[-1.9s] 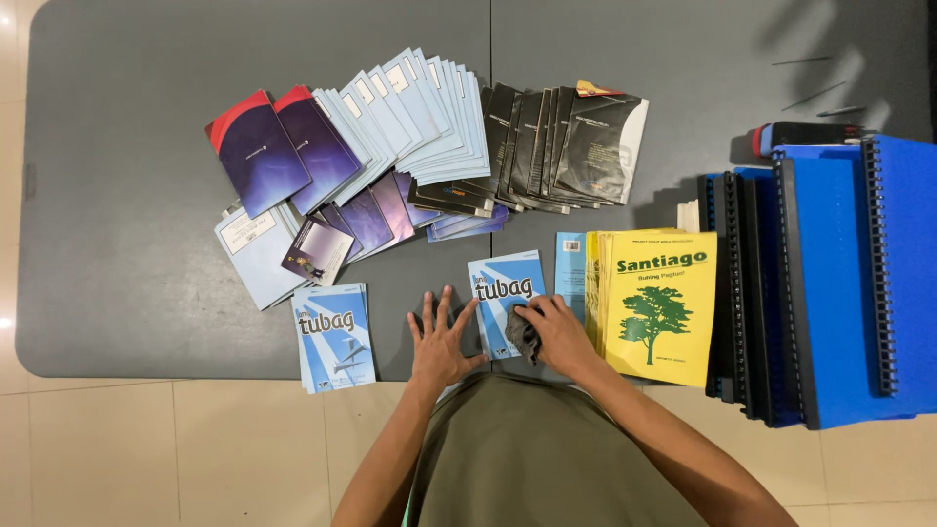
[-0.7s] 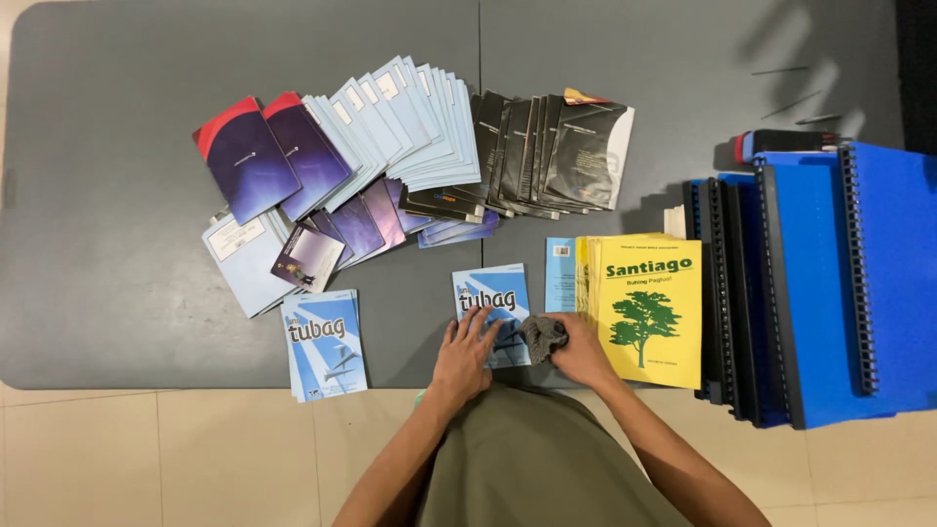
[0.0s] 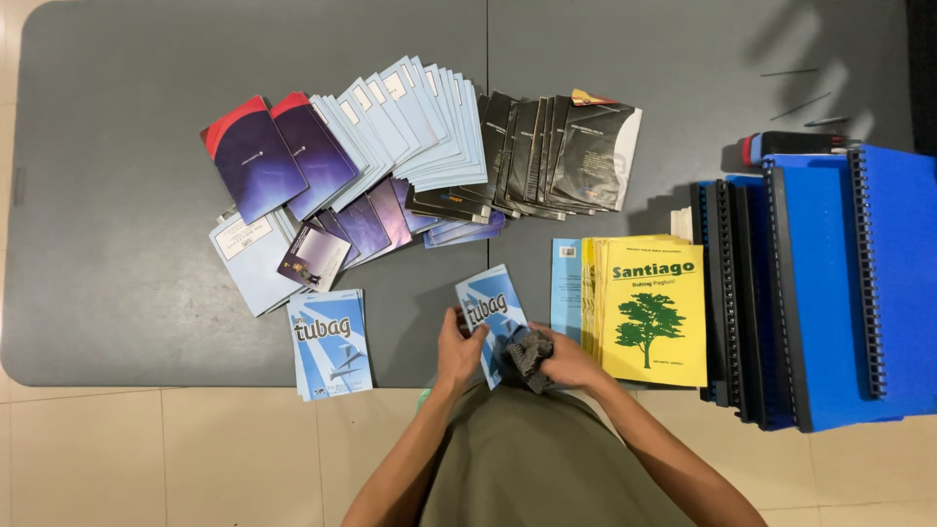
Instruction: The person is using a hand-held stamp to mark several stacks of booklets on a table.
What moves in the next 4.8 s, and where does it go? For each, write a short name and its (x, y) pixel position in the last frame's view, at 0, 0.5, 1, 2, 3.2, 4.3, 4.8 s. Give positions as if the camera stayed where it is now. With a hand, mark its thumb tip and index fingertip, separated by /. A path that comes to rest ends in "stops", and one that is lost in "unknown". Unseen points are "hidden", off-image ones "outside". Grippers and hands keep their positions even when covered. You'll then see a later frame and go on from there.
dark gray cloth: (527, 356) (538, 343) (538, 335) (512, 282) (515, 315) (499, 312) (497, 327)
light blue tubag booklet: (493, 322) (485, 300) (499, 304) stops
left hand: (485, 324)/(470, 305) (509, 318)/(474, 274) (489, 354)/(487, 307) (488, 360)/(484, 299) (480, 359)/(488, 298) (468, 337)/(492, 285) (471, 340)/(497, 287)
right hand: (540, 366)/(529, 325) (540, 357)/(537, 321) (540, 355)/(537, 314) (525, 301)/(518, 261) (522, 343)/(534, 296) (498, 338)/(517, 294) (502, 350)/(519, 309)

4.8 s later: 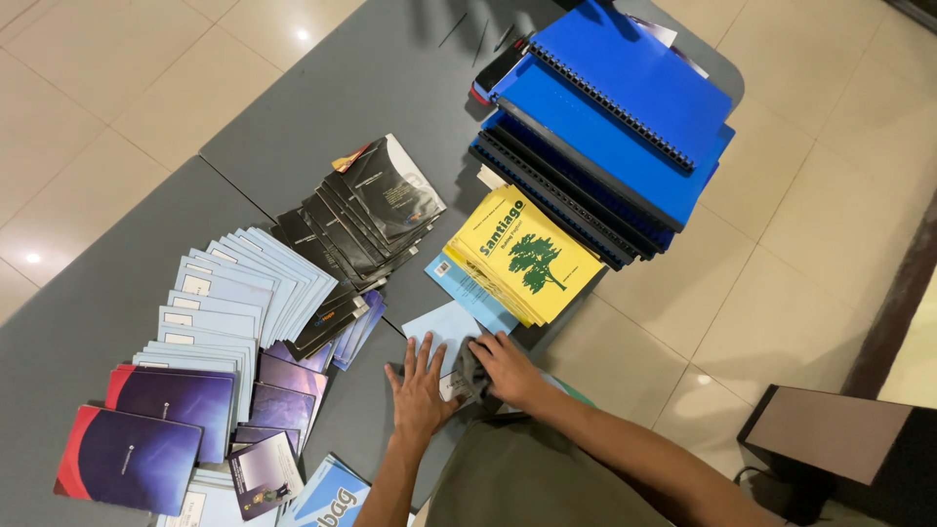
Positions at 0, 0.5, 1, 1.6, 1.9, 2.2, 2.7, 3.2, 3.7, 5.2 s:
dark gray cloth: (471, 372) (452, 336) (447, 329) (451, 328) (446, 315) (452, 325) (455, 331) (451, 321) (460, 343) (442, 325)
right hand: (491, 385)/(473, 342) (470, 355)/(456, 312) (465, 343)/(449, 298) (470, 346)/(456, 302) (457, 329)/(454, 291) (472, 338)/(456, 303) (474, 343)/(457, 306) (468, 337)/(452, 299) (478, 349)/(451, 321) (460, 332)/(445, 297)

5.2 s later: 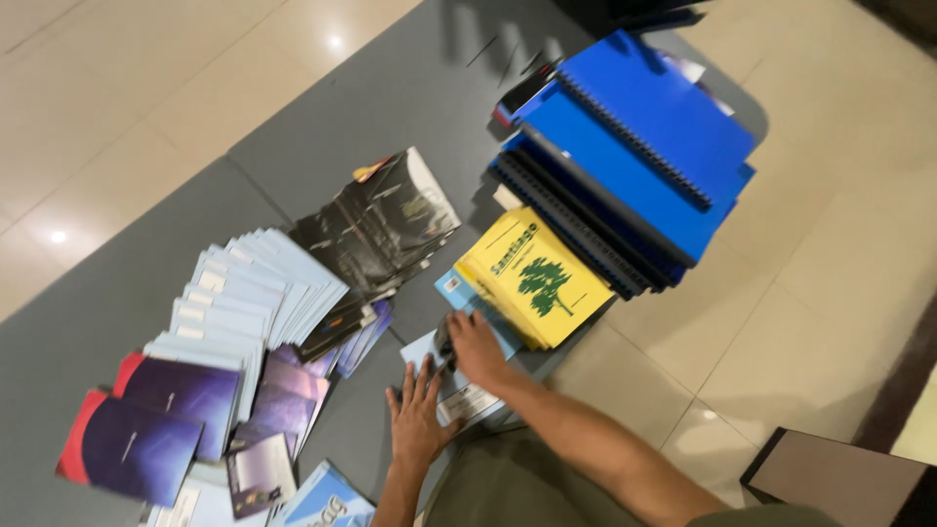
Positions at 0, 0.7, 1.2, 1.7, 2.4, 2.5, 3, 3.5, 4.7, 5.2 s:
dark gray cloth: (445, 343) (445, 344) (443, 363) (450, 361) (451, 370) (457, 372) (437, 371) (416, 392) (454, 434) (449, 410)
left hand: (463, 422)/(438, 369) (464, 421)/(437, 368) (463, 421)/(430, 372) (465, 416)/(431, 366) (469, 422)/(429, 376) (468, 425)/(428, 378) (468, 433)/(428, 389) (468, 425)/(425, 405) (433, 441)/(403, 393) (444, 442)/(400, 391)
right hand: (462, 351)/(451, 315) (463, 352)/(441, 321) (459, 361)/(437, 338) (460, 362)/(442, 339) (472, 375)/(439, 346) (477, 373)/(439, 354) (463, 375)/(425, 351) (438, 389)/(395, 373) (467, 425)/(433, 426) (480, 391)/(428, 392)

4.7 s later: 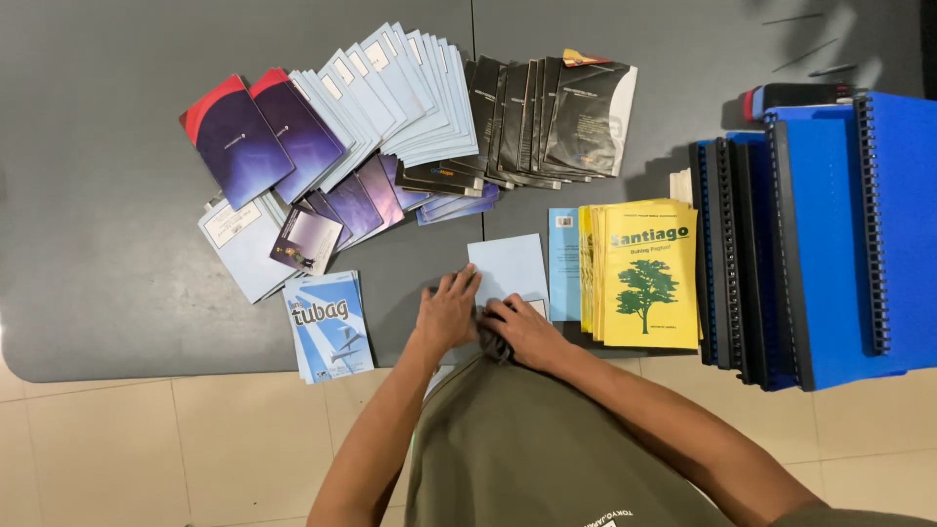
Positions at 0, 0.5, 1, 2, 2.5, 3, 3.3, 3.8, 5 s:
dark gray cloth: (493, 338) (502, 317) (520, 345) (527, 296) (511, 305) stops
light blue tubag booklet: (511, 284) (511, 284) (511, 284) (496, 298) (476, 298) (475, 296) (465, 295) (327, 328) (318, 332)
left hand: (472, 329)/(476, 275) (480, 337)/(476, 273) (478, 339)/(475, 274) (472, 321)/(434, 282) (470, 301)/(431, 288) (478, 295)/(444, 283) (468, 300)/(434, 274) (366, 328)/(325, 303) (276, 273)/(236, 282)
right hand: (508, 340)/(482, 320) (538, 323)/(497, 290) (546, 348)/(506, 322) (538, 308)/(529, 275) (530, 318)/(512, 282) (533, 319)/(511, 282) (531, 316)/(510, 282) (525, 317)/(505, 285) (515, 320)/(505, 285)

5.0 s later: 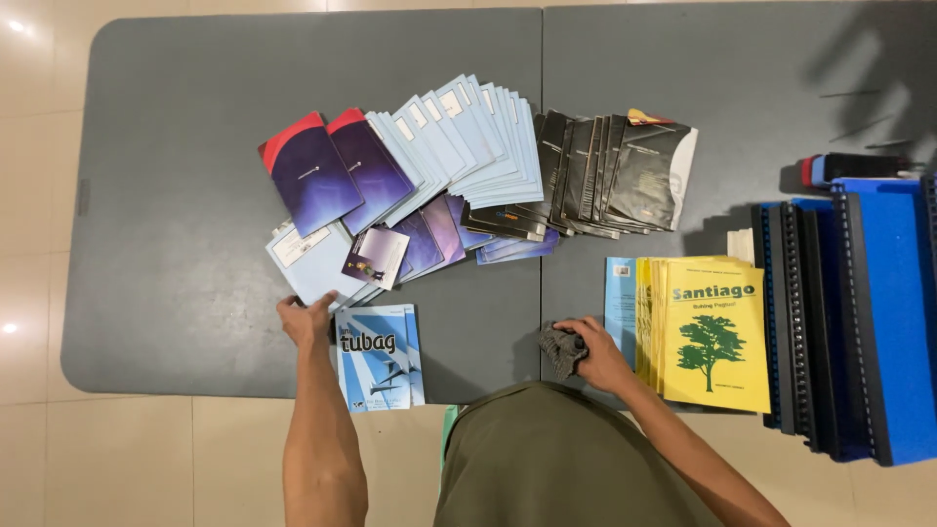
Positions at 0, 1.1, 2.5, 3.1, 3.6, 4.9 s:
dark gray cloth: (562, 348) (622, 311) (542, 365) (521, 331) (528, 357) (512, 307)
light blue tubag booklet: (312, 263) (541, 292) (552, 319) stops
left hand: (334, 293)/(294, 298) (486, 308)/(494, 297) (516, 357)/(508, 303) (516, 361)/(508, 306) (509, 364)/(507, 303) (517, 359)/(493, 297)
right hand: (567, 362)/(558, 326) (610, 324)/(608, 307) (564, 362)/(534, 346) (544, 337)/(519, 310) (547, 357)/(520, 325) (533, 313)/(510, 279)

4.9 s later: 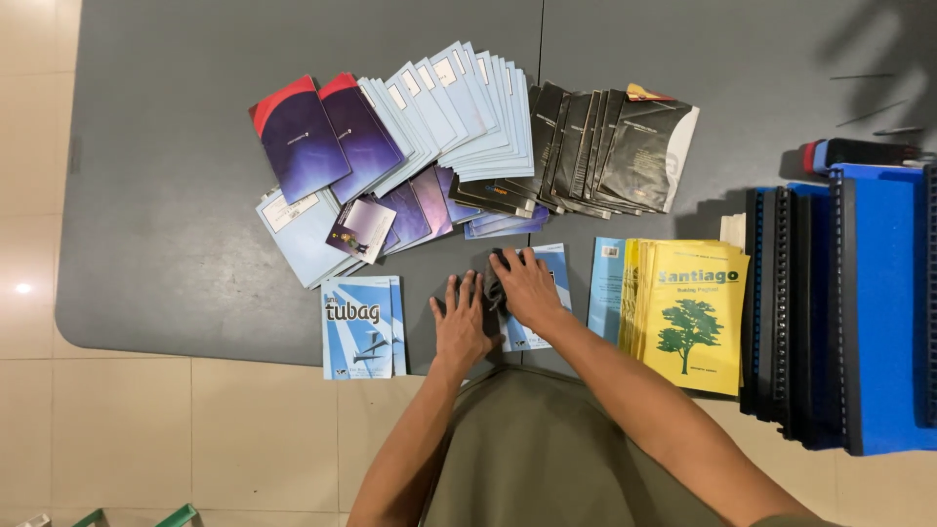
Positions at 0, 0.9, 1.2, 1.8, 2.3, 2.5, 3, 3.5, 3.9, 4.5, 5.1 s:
dark gray cloth: (496, 285) (506, 289) (500, 293) (517, 284) (541, 275) (545, 294) (547, 277) (557, 336) (550, 348) (529, 305) (511, 282)
right hand: (517, 292)/(495, 256) (531, 302)/(507, 259) (523, 297)/(502, 260) (538, 291)/(523, 251) (560, 300)/(545, 247) (567, 316)/(541, 266) (565, 299)/(544, 251) (586, 349)/(545, 310) (580, 358)/(540, 329) (554, 319)/(519, 285) (535, 297)/(503, 261)

